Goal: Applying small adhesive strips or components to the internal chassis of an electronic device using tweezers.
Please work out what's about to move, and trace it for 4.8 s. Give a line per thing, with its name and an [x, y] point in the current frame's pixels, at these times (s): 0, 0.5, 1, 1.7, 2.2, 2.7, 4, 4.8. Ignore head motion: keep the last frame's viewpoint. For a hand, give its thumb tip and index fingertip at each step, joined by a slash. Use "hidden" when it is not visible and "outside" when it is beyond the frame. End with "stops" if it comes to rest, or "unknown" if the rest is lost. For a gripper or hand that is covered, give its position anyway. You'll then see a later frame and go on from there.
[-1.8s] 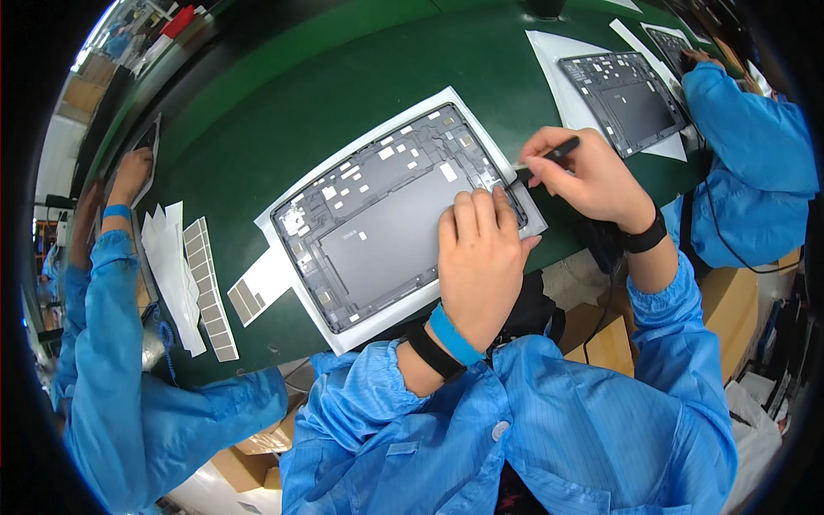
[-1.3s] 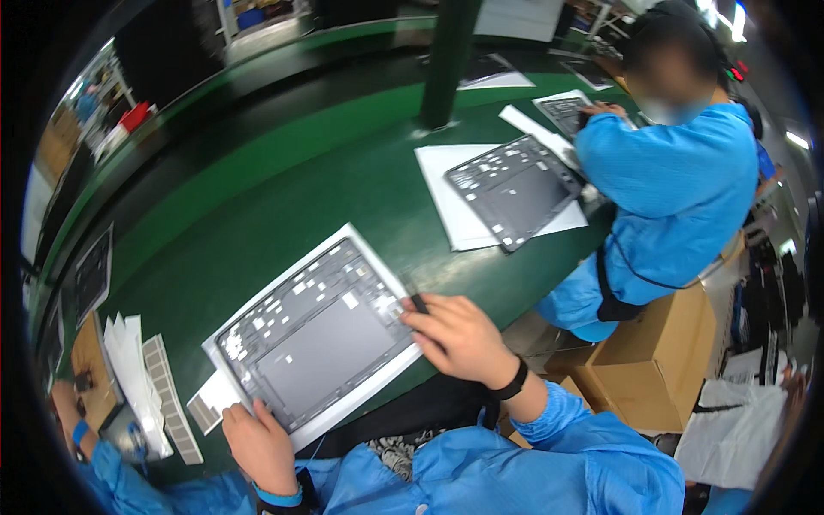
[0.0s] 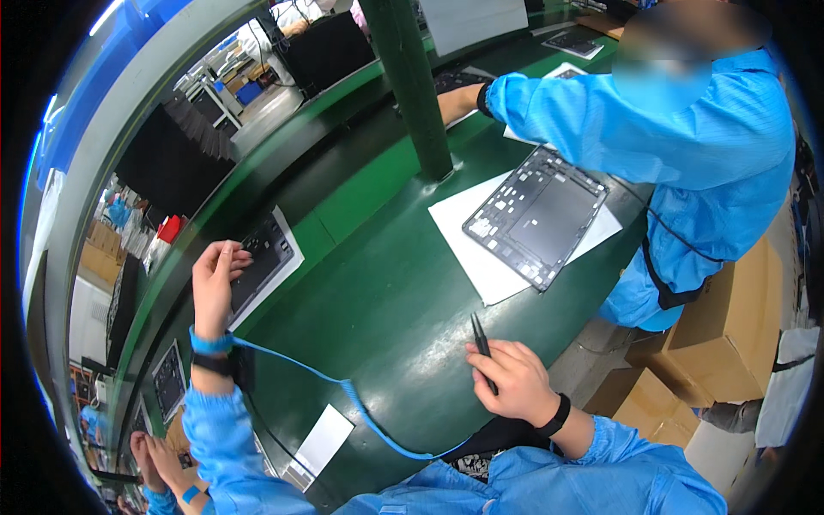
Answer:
black tweezers: [483, 348] [490, 344] [494, 343] [489, 345] [495, 342] [502, 335] stops
right hand: [479, 375]/[472, 359] [486, 369]/[479, 356] [491, 364]/[481, 353] [484, 367]/[476, 355] [491, 363]/[483, 353] [496, 351]/[487, 342] [497, 351]/[486, 343] [502, 358]/[494, 343]

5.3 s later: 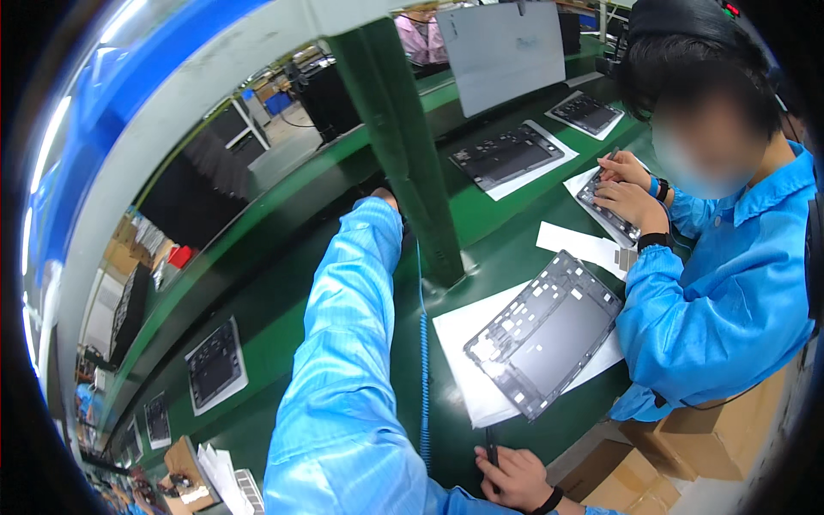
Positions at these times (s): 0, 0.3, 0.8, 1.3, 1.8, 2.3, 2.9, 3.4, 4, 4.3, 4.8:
black tweezers: [492, 453] [495, 460] [496, 459] [495, 441] [496, 436] [446, 443] [463, 452] [376, 491] [316, 497] [336, 463] [338, 465]
tablet chassis on white sheet: [505, 154] [505, 154] [535, 164] [386, 198] [275, 413] [343, 485] [356, 471] stops
white backing sheet with a few adhesive strips: [315, 490] [315, 490] [315, 490] [315, 490] [315, 490] [315, 490] [307, 497] [306, 499] [303, 504] [295, 510] [290, 512]
small gray adhesive strip: hidden hidden hidden hidden hidden hidden hidden [308, 508] [310, 508] [319, 475] [324, 475]
left hand: [425, 171]/[425, 179] [472, 157]/[460, 163] [485, 167]/[484, 170] [334, 174]/[341, 169] [205, 420]/[211, 414] [300, 466]/[291, 444] outside/[324, 501] outside/[325, 501] outside/[333, 505] outside/[324, 503] [344, 500]/[318, 486]
right hand: [486, 475]/[479, 461] [490, 478]/[482, 462] [489, 475]/[485, 461] [491, 467]/[483, 449] [491, 455]/[479, 444] [447, 462]/[434, 448] [457, 459]/[443, 433] [380, 494]/[372, 476] [308, 500]/[312, 497] [327, 461]/[321, 452] [326, 464]/[328, 461]

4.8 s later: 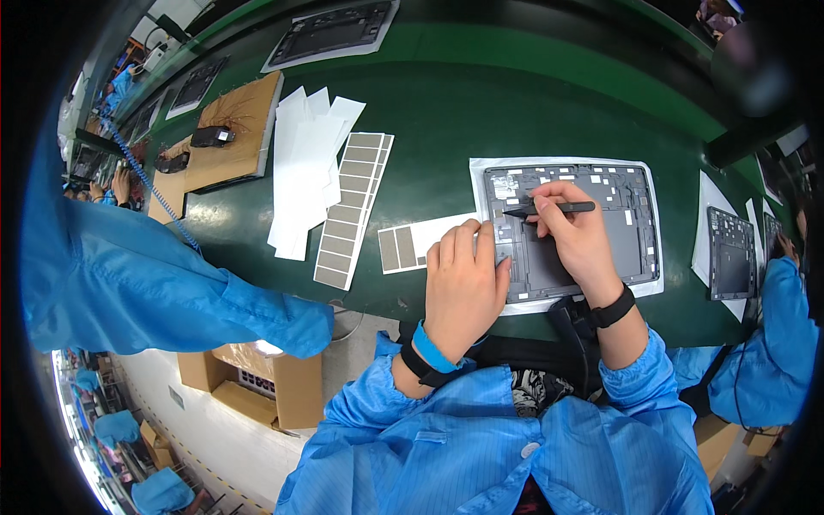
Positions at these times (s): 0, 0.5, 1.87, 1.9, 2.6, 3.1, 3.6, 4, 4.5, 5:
black tweezers: [550, 210] [582, 199] [557, 267] [558, 268] [558, 241] [452, 208] [682, 266] [676, 277] [677, 280] [692, 285]
small gray adhesive strip: hidden hidden hidden hidden hidden [407, 227] [641, 257] [638, 269] [643, 273] hidden
left hand: [505, 263]/[490, 224] [521, 264]/[492, 211] [511, 316]/[498, 264] [511, 316]/[498, 264] [505, 328]/[479, 260] unknown
right hand: [537, 199]/[532, 198] [572, 185]/[563, 185] [547, 256]/[538, 245] [546, 256]/[538, 247] [542, 226]/[537, 237] [435, 205]/[435, 207] [683, 252]/[676, 239] [675, 267]/[668, 259] [668, 272]/[665, 266] [694, 284]/[687, 267]

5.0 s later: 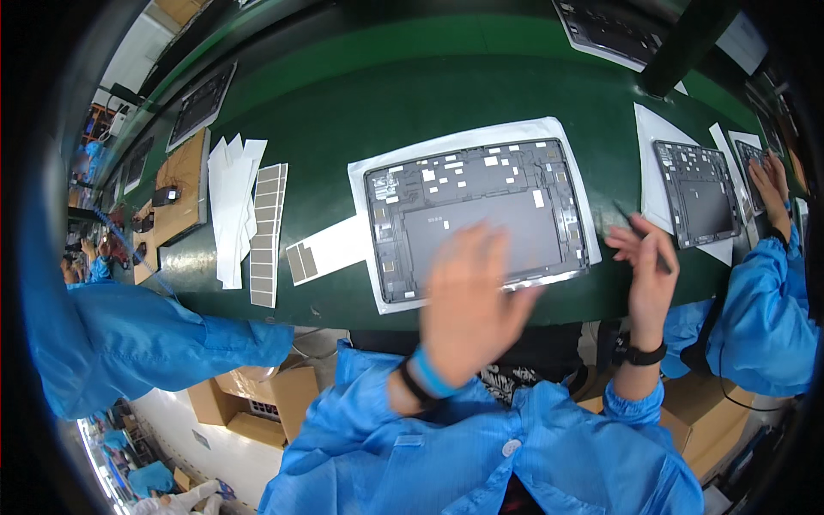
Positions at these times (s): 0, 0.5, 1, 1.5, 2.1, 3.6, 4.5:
black tweezers: [642, 237] [595, 265] [612, 257] [601, 258] [610, 260] [345, 229] [409, 189]
tablet chassis on white sheet: [474, 219] [477, 211] [400, 44] [308, 51] stops
tablet chassis on white sheet: [612, 32] [612, 32] [612, 32] [612, 32] [581, 19] [428, 208] [428, 208]
white backing sheet with a few adhesive strips: [327, 250] [327, 250] [327, 250] [327, 250] [327, 250] [327, 257] [303, 266]
small gray adhesive strip: hidden hidden hidden hidden hidden [322, 252] [377, 209]
left hand: [521, 280]/[492, 232] [378, 258]/[371, 265] [309, 39]/[327, 43] [391, 3]/[382, 9] outside/[492, 3] [370, 294]/[348, 259] [388, 260]/[360, 231]
right hand: [644, 235]/[633, 217] [589, 265]/[590, 241] [607, 257]/[608, 237] [591, 263]/[600, 243] [602, 264]/[611, 241] [332, 233]/[338, 237] [396, 188]/[392, 189]

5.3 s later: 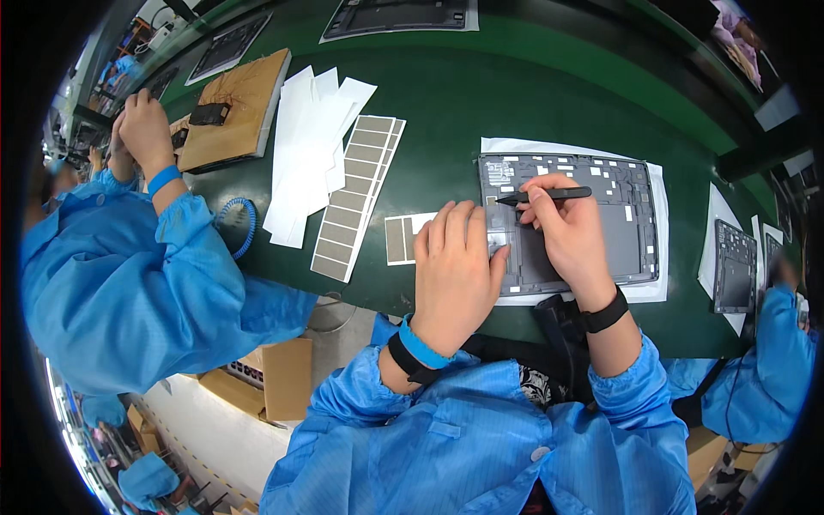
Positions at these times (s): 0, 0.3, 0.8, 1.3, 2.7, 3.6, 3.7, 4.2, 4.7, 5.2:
black tweezers: [543, 196] [544, 196] [529, 215] [506, 217] [552, 256] [467, 225] [466, 225] [470, 242] [700, 256] [675, 247]
white backing sheet with a few adhesive strips: [411, 238] [411, 238] [439, 234] [439, 235] [435, 235] [428, 235] [427, 238] [423, 236] [437, 236] [437, 236]
small gray adhesive strip: hidden hidden hidden hidden hidden [420, 244] [420, 248] [563, 249] [661, 250] [640, 253]
left hand: [500, 251]/[480, 208] [506, 249]/[485, 201] [475, 299]/[448, 239] [480, 302]/[454, 243] [495, 301]/[500, 276] [466, 307]/[436, 243] [471, 314]/[445, 244] [466, 311]/[439, 252] [626, 331]/[635, 290] [628, 313]/[641, 272]
right hand: [532, 188]/[523, 188] [532, 190]/[523, 189] [515, 207]/[508, 210] [486, 209]/[477, 197] [536, 251]/[527, 248] [454, 223]/[454, 227] [451, 223]/[451, 227] [451, 234]/[446, 225] [698, 246]/[689, 237] [667, 243]/[660, 241]

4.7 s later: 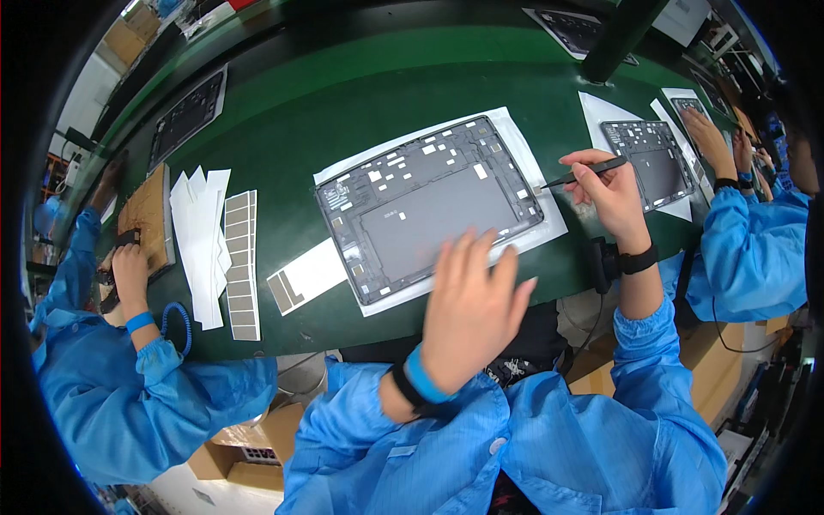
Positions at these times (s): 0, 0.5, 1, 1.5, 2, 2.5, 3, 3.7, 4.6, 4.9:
black tweezers: [583, 173] [552, 178] [551, 174] [551, 178] [552, 233] [564, 229] [553, 230] [556, 239] [572, 204] [570, 198]
tablet chassis on white sheet: [429, 206] [422, 215] [420, 213] [414, 213] [425, 212] [451, 146] [272, 83] stops
tablet chassis on white sheet: [575, 32] [575, 32] [575, 32] [575, 32] [575, 32] [575, 32] [575, 32] [552, 26] [398, 249] [421, 226]
small gray adhesive strip: [537, 189] [516, 203] [518, 203] hidden hidden hidden hidden hidden hidden hidden
left hand: [524, 286]/[510, 244] [533, 264]/[525, 220] [534, 261]/[525, 219] [538, 251]/[530, 208] [354, 274]/[334, 283] [356, 133]/[369, 139] [213, 107]/[214, 109] [494, 42]/[480, 41] [301, 261]/[308, 244] [354, 267]/[305, 235]
right hand: [574, 164]/[562, 160] [540, 179]/[534, 181] [540, 175]/[533, 175] [541, 178]/[538, 178] [544, 253]/[537, 226] [554, 245]/[554, 218] [545, 250]/[548, 224] [546, 257]/[548, 231] [562, 199]/[549, 167] [552, 192]/[552, 173]

